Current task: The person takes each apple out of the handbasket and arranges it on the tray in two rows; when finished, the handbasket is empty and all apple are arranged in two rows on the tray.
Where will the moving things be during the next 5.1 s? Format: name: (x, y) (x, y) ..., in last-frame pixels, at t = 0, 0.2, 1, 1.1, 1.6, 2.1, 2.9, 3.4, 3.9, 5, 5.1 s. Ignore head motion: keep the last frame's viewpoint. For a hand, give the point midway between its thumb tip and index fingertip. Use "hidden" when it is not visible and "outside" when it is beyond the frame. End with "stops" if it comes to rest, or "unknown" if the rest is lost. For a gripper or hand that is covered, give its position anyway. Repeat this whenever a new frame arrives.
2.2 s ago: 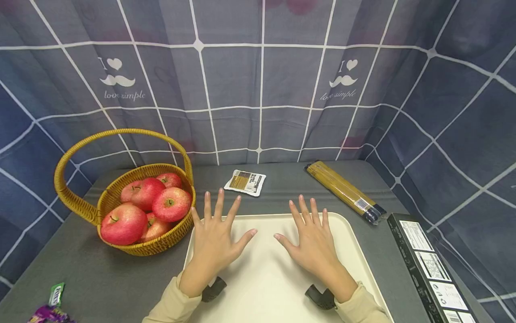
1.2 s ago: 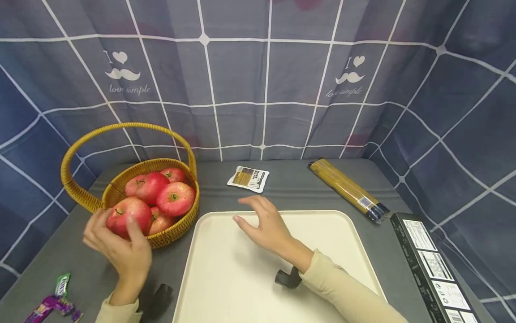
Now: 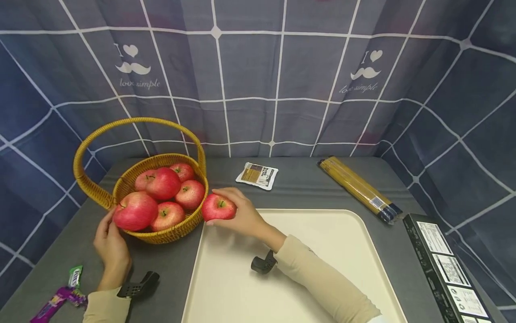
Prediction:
red apple: (218, 208) (228, 216) (222, 216) stops
red apple: (135, 211) (135, 211) (135, 211) (133, 211) (147, 204) (266, 213) (267, 218) stops
red apple: (163, 184) (163, 184) (163, 184) (163, 184) (163, 184) (163, 184) (163, 184) (159, 183) (263, 180) (316, 220) (316, 220)
right hand: (206, 208) (216, 215) (142, 203) (121, 207) (136, 205) (254, 213) (169, 170) (147, 179) (250, 181) (180, 192) (159, 200)

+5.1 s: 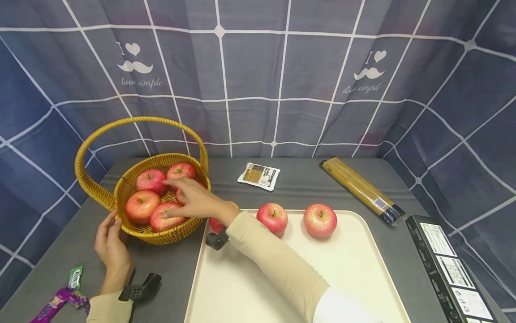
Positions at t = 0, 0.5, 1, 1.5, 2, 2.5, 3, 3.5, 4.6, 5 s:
red apple: (167, 218) (165, 217) (218, 182) (360, 223) stops
red apple: (184, 196) (184, 196) (184, 196) (184, 196) (184, 196) (181, 195) (180, 195) (221, 262) (219, 275) (219, 275)
right hand: (161, 200) (152, 217) (207, 182) (355, 218) (295, 190) (163, 194) (169, 193) (208, 268) (135, 198) (128, 209)

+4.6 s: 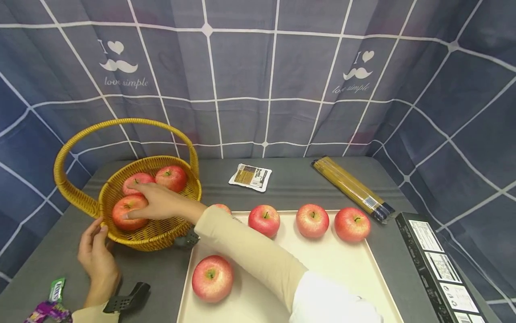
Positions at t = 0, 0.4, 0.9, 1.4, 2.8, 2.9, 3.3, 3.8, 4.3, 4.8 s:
red apple: (213, 279) (213, 279) (213, 279) (213, 279) (193, 299) (195, 296) (203, 289) (205, 292) (199, 295) (192, 290)
red apple: (130, 214) (125, 214) (139, 211) (248, 254) (265, 286) stops
right hand: (120, 203) (112, 214) (126, 212) (241, 261) (175, 319) (179, 312) (194, 297) (201, 300) (197, 301) (194, 243)

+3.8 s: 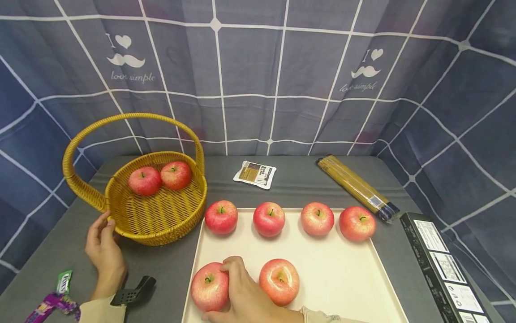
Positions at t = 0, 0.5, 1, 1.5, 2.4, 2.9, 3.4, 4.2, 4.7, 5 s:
red apple: (211, 287) (206, 290) (200, 285) (195, 287) (211, 294) stops
red apple: (176, 175) (176, 175) (176, 175) (176, 175) (176, 175) (176, 175) (176, 175) (174, 176) (169, 196) (169, 193)
right hand: (208, 295) (203, 296) (201, 238) (174, 272) (194, 298) (193, 301) (186, 231) (165, 161) (154, 190) (152, 191)

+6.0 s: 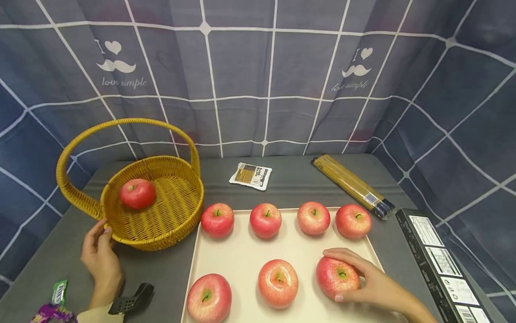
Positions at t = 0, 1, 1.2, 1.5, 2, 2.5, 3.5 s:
red apple: (137, 194) (137, 194) (137, 194) (137, 194) (137, 192) (140, 224) (367, 226)
right hand: (330, 277) (166, 175) (137, 174) (138, 173) (131, 176) (121, 220) (355, 222)

